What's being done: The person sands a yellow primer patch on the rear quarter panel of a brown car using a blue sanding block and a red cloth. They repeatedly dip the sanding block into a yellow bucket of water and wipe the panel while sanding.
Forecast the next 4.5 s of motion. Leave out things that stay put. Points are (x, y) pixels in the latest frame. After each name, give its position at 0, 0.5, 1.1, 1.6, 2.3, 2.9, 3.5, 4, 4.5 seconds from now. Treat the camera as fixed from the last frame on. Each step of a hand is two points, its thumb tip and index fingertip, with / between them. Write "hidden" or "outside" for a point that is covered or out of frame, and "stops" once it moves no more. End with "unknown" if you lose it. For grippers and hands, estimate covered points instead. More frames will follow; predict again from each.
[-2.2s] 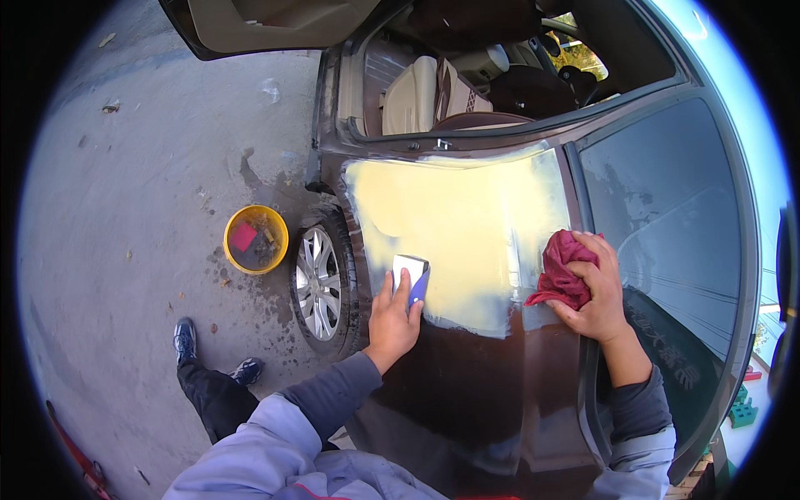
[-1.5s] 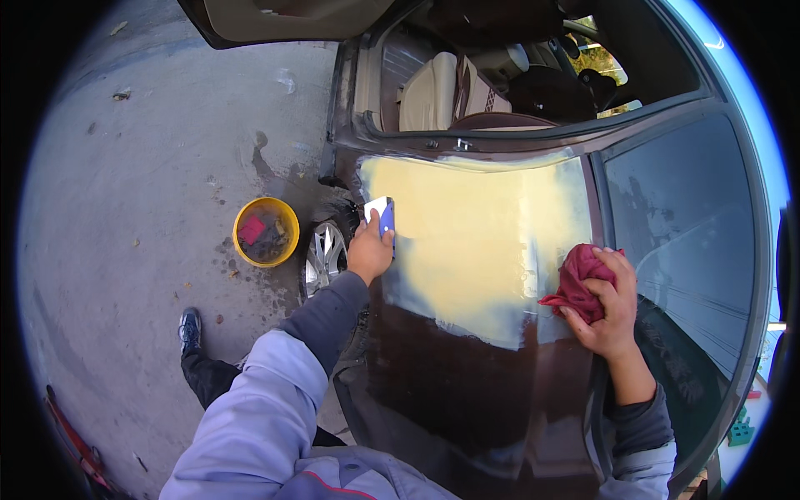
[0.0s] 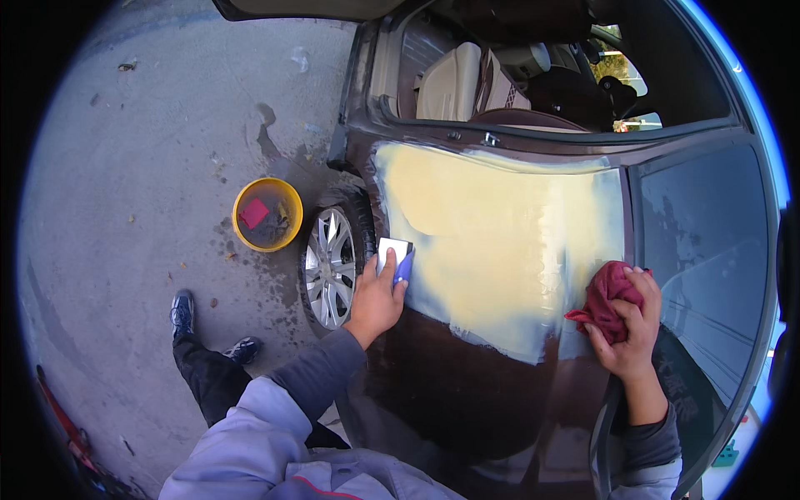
blue sanding block with white sandpaper: (395, 264) (386, 223) (382, 210) (384, 223) (372, 205) (388, 253) (387, 270) (380, 220) (383, 229)
left hand: (401, 274)/(387, 240) (394, 247)/(378, 216) (388, 236)/(376, 208) (388, 248)/(378, 216) (381, 234)/(370, 209) (390, 272)/(381, 238) (389, 272)/(378, 238) (383, 238)/(372, 208) (390, 261)/(380, 229)

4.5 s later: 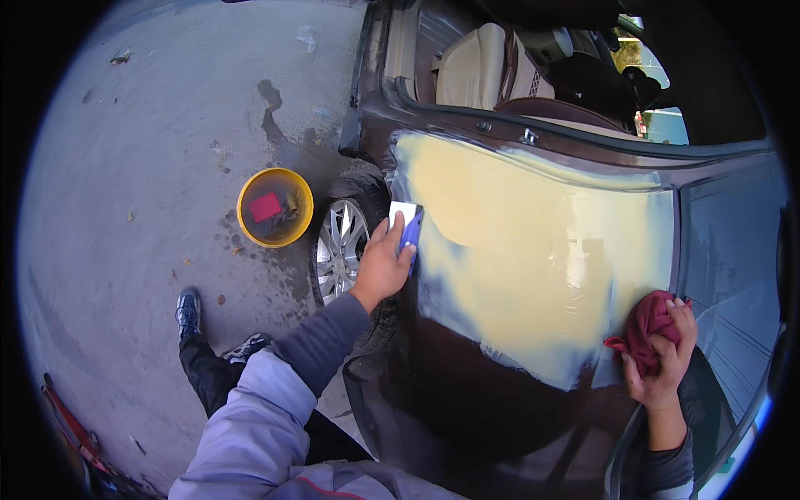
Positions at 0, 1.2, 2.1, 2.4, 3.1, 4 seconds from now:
blue sanding block with white sandpaper: (405, 230) (463, 286) (216, 127) (241, 94) (258, 214) (188, 221)
red cloth: (651, 330) (639, 321) (308, 226) (270, 202) (300, 197) (250, 205)
left hand: (412, 266)/(402, 229) (457, 316)/(463, 277) (206, 114)/(225, 127) (242, 76)/(248, 97) (271, 183)/(281, 199) (240, 209)/(247, 201)
right hand: (633, 352)/(654, 340) (627, 344)/(648, 330) (319, 219)/(327, 226) (280, 209)/(280, 219) (268, 246)/(281, 219) (195, 238)/(195, 236)

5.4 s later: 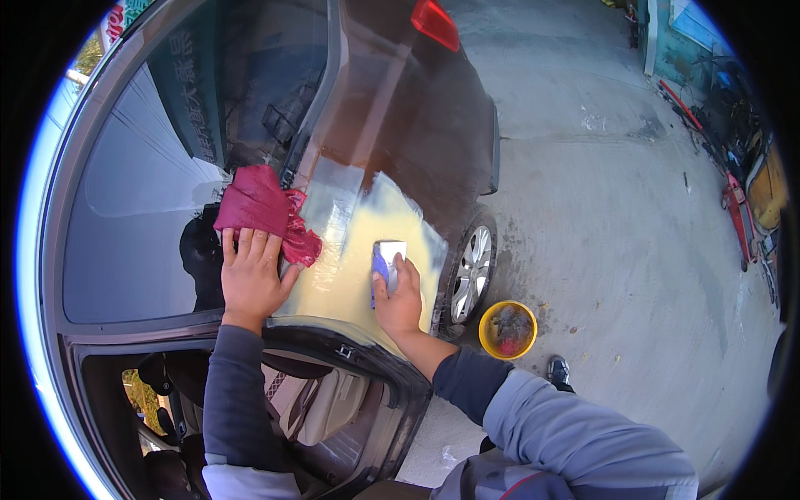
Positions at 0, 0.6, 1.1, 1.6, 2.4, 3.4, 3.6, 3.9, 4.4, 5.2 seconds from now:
blue sanding block with white sandpaper: (388, 269) (389, 268) (407, 231) (401, 206) (391, 218) (415, 220) (384, 269) (401, 253) (398, 265) (431, 257)
red cloth: (264, 211) (272, 193) (275, 179) (282, 164) (284, 164) (282, 164) (281, 164) (281, 163) (277, 164) (274, 166)
left hand: (296, 266)/(273, 228) (305, 255)/(284, 213) (309, 236)/(290, 197) (319, 216)/(299, 182) (320, 216)/(304, 181) (316, 217)/(302, 182) (315, 216)/(300, 182) (314, 215)/(297, 183) stops
right hand: (378, 281)/(399, 260) (388, 257)/(412, 241) (393, 241)/(415, 227) (388, 215)/(409, 204) (383, 218)/(406, 204) (403, 229)/(423, 217) (385, 263)/(403, 243) (397, 259)/(415, 240) (404, 260)/(422, 243) (422, 262)/(439, 253)

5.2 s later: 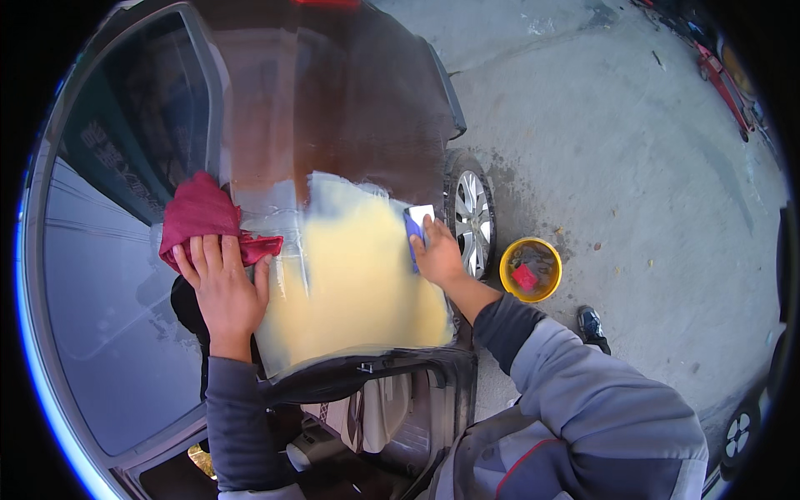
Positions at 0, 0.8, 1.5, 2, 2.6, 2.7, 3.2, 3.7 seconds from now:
blue sanding block with white sandpaper: (419, 231) (438, 221) (420, 231) (392, 209) (393, 277) (379, 248) (344, 201) (342, 225)
right hand: (411, 241)/(426, 223) (426, 237)/(441, 221) (411, 236)/(425, 215) (389, 231)/(400, 208) (373, 248)/(389, 218) (363, 239)/(381, 209) (344, 218)/(360, 185) (331, 226)/(349, 192)

